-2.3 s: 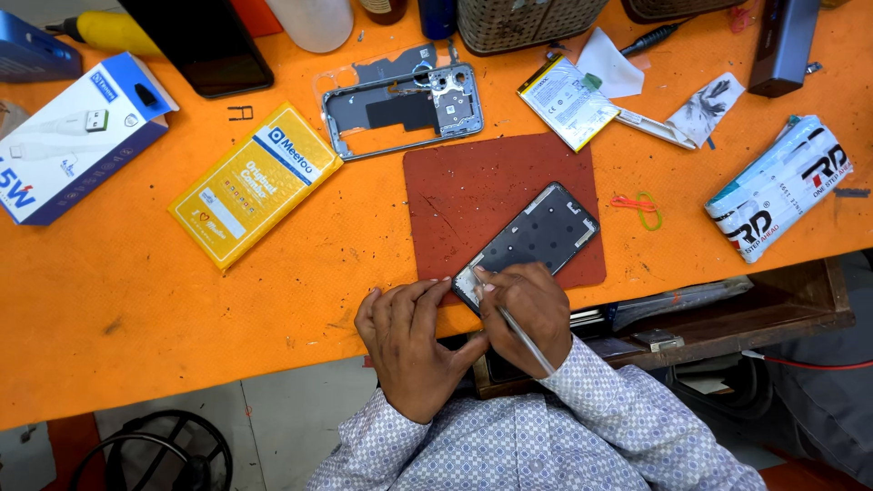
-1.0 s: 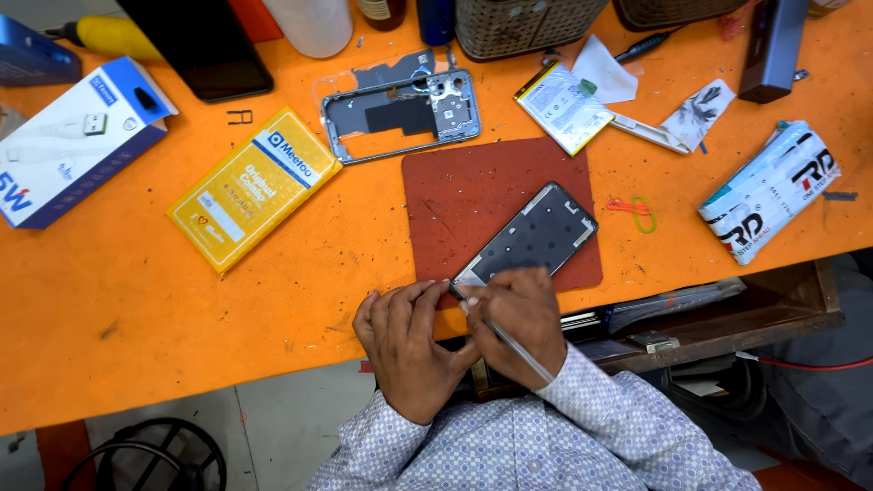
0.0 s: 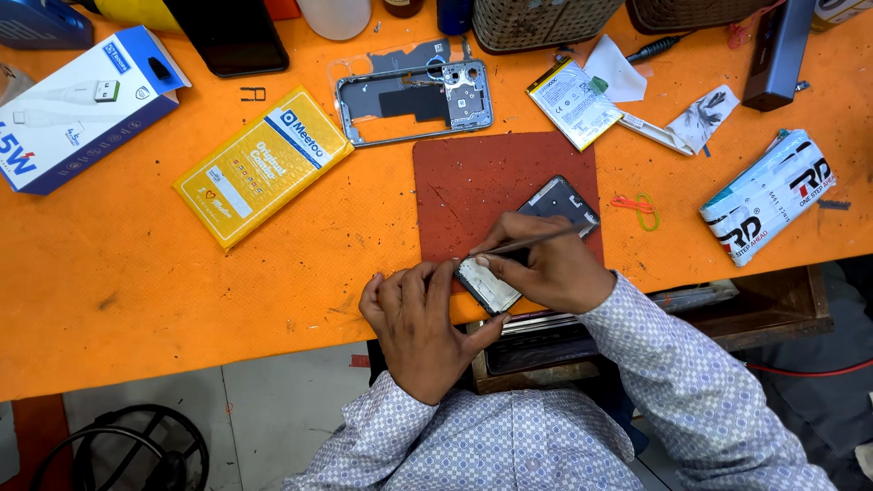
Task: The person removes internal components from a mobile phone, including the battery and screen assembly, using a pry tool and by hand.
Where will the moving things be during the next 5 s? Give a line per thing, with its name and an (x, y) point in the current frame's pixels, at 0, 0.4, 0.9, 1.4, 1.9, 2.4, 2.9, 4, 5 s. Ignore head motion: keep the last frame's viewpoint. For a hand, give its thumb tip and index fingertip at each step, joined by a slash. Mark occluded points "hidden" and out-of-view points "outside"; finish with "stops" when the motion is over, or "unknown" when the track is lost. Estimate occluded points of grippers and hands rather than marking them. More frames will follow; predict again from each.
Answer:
black and silver phone chassis: (527, 245) (523, 247) (528, 246) (530, 248) (520, 245) (523, 246) (524, 258) (485, 284) (487, 287)
slim metal pry tool: (527, 241) (521, 209) (505, 223) (526, 234) (550, 182) (574, 163) (559, 173) (612, 304) (547, 303)
left hand: (501, 319)/(447, 263) (499, 322)/(448, 268) (499, 320)/(449, 264) (497, 320)/(450, 266) (499, 321)/(449, 265) (495, 321)/(448, 264) (492, 326)/(445, 265) (486, 283)/(463, 240) (483, 282)/(433, 201)
right hand: (479, 266)/(484, 255) (484, 241)/(492, 234) (478, 256)/(482, 249) (489, 254)/(492, 248) (509, 221)/(513, 215) (539, 192)/(544, 190) (572, 190)/(563, 177) (578, 292)/(578, 273) (517, 274)/(532, 272)

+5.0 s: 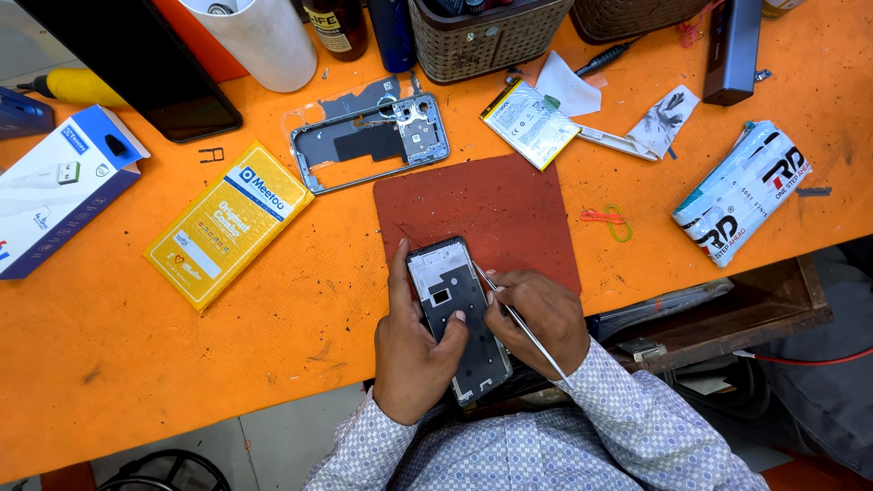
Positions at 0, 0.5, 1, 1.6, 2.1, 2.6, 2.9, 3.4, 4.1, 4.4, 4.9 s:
black and silver phone chassis: (460, 319) (451, 323) (451, 333) (440, 327) stops
slim metal pry tool: (524, 327) (511, 312) (532, 319) (546, 294) (543, 276) (551, 248) (556, 232) (550, 236) (554, 228) (550, 238) (548, 244)
left hand: (456, 314)/(396, 238) (447, 312)/(400, 232) (448, 330)/(410, 240) (438, 312)/(410, 232) stops
right hand: (491, 300)/(505, 298) (486, 288)/(496, 282) (497, 294)/(507, 290) (499, 277)/(512, 274) (495, 268)/(504, 259) (494, 254)/(506, 251) (496, 250)/(506, 241) (489, 253)/(504, 246) (494, 244)/(505, 240) (490, 262)/(500, 260) (490, 265)/(503, 259)

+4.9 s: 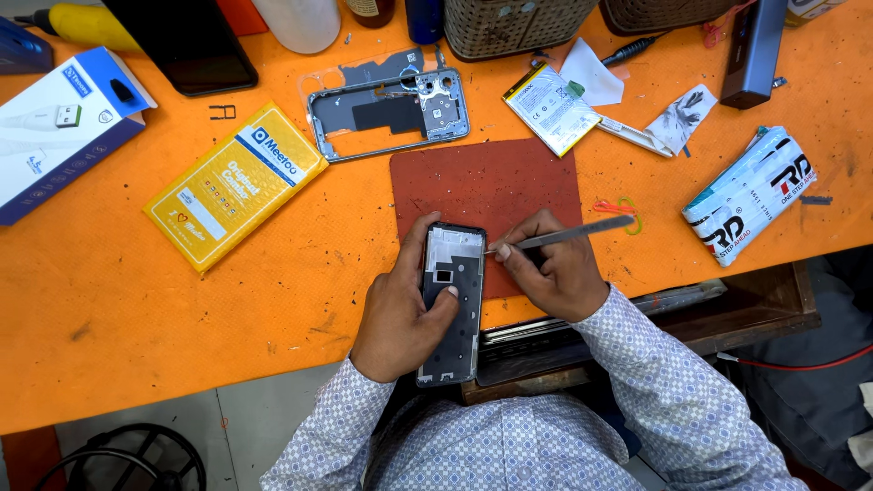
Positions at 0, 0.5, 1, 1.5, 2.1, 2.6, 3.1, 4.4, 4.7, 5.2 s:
slim metal pry tool: (562, 235) (563, 228) (562, 263) (534, 290) (543, 265) (532, 249) (544, 251) (493, 237) (513, 241) (491, 238)
left hand: (451, 292)/(428, 211) (450, 295)/(429, 215) (448, 290)/(426, 209) (441, 278)/(422, 210) (436, 273)/(415, 215) (435, 268)/(419, 221) (435, 268)/(418, 229) stops
right hand: (501, 252)/(515, 247) (504, 244)/(512, 241) (506, 251)/(516, 243) (497, 260)/(503, 255) (497, 248)/(508, 248) (479, 244)/(491, 240) (490, 245)/(496, 242) (443, 236)/(453, 231) (459, 235)/(469, 230) (440, 242)/(448, 234)

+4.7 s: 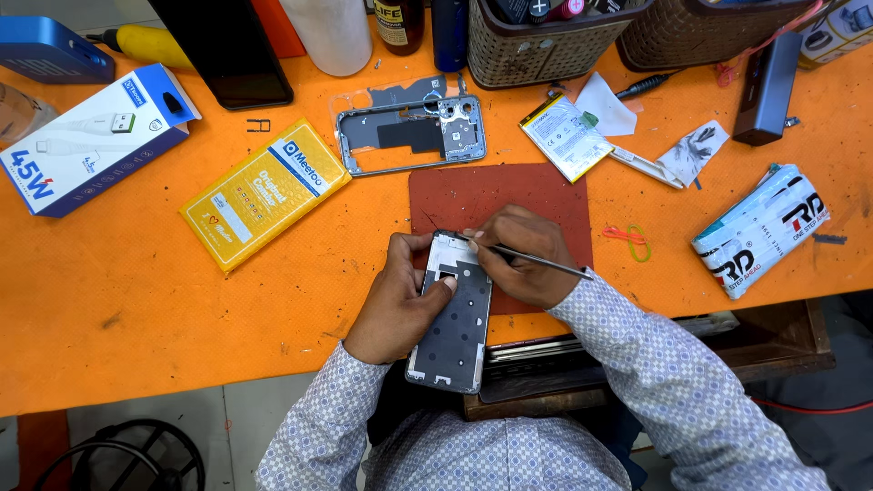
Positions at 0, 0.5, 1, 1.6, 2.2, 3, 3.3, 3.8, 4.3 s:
slim metal pry tool: (527, 256) (505, 253) (507, 250) (533, 246) (528, 203) (501, 187) (507, 196) (539, 203) (550, 180)
right hand: (475, 248)/(484, 244) (456, 253)/(464, 247) (456, 249)/(467, 245) (479, 240)/(492, 240) (478, 233)/(486, 227) (461, 228)/(471, 223) (470, 233)/(473, 230) (497, 236)/(502, 232) (513, 222)/(513, 224)

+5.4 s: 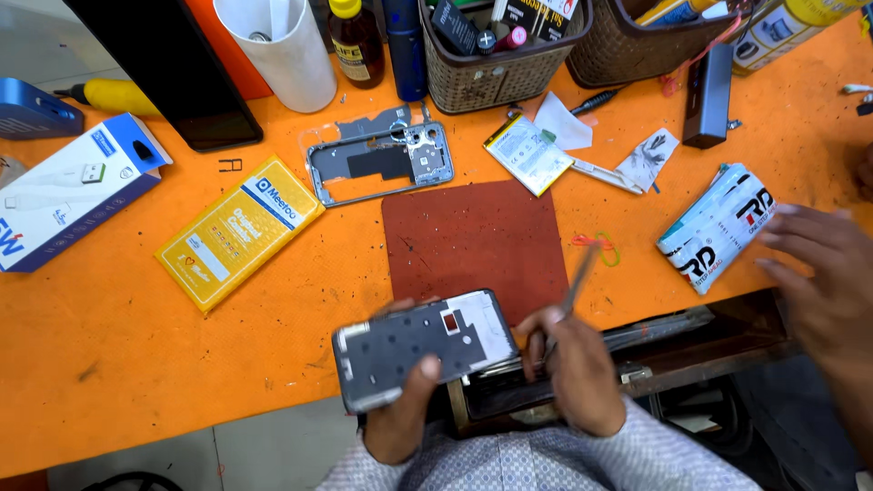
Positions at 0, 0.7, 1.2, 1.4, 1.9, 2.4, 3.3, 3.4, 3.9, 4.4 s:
black and silver phone chassis: (426, 349) (425, 319) (430, 317) (426, 308) (415, 294) stops
slim metal pry tool: (570, 297) (566, 329) (539, 340) (540, 334) (552, 345) (552, 332) (549, 326) (545, 325) (509, 301) (510, 302)
left hand: (436, 356)/(412, 306) (439, 319)/(410, 272) (445, 317)/(413, 270) (438, 311)/(411, 265) (418, 291)/(395, 266) (410, 286)/(363, 246) stops
right hand: (549, 313)/(525, 332) (513, 302)/(529, 297) (503, 309)/(515, 311) (502, 304)/(515, 305) (507, 311)/(524, 317) (501, 306)/(520, 312) (487, 301)/(504, 304) (485, 302)/(502, 305) (461, 293)/(474, 290) (463, 293)/(474, 288)

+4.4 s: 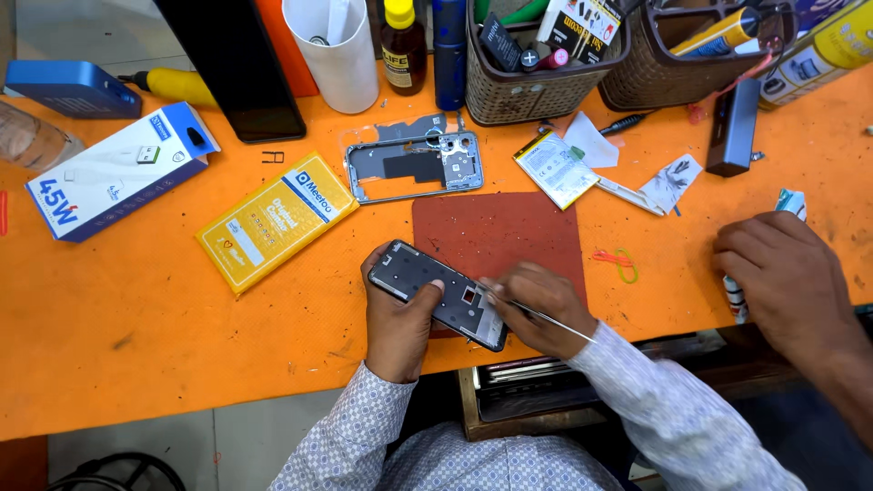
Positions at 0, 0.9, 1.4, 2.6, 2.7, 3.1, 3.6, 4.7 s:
black and silver phone chassis: (439, 295) (439, 297) (438, 298) (440, 299) (443, 302) (468, 323) stops
slim metal pry tool: (536, 312) (531, 301) (481, 265) (461, 249) (478, 245) (525, 277) (516, 275) (512, 279)
left hand: (437, 289)/(396, 248) (437, 287)/(396, 246) (436, 287)/(397, 246) (438, 290)/(401, 246) (441, 296)/(409, 247) (472, 313)/(432, 268) (469, 308)/(428, 261) (469, 308)/(431, 261)
right hand: (490, 300)/(501, 296) (478, 289)/(496, 291) (441, 264)/(457, 264) (415, 249)/(429, 246) (424, 246)/(440, 244) (473, 264)/(485, 261) (462, 267)/(478, 266) (458, 271)/(472, 272)

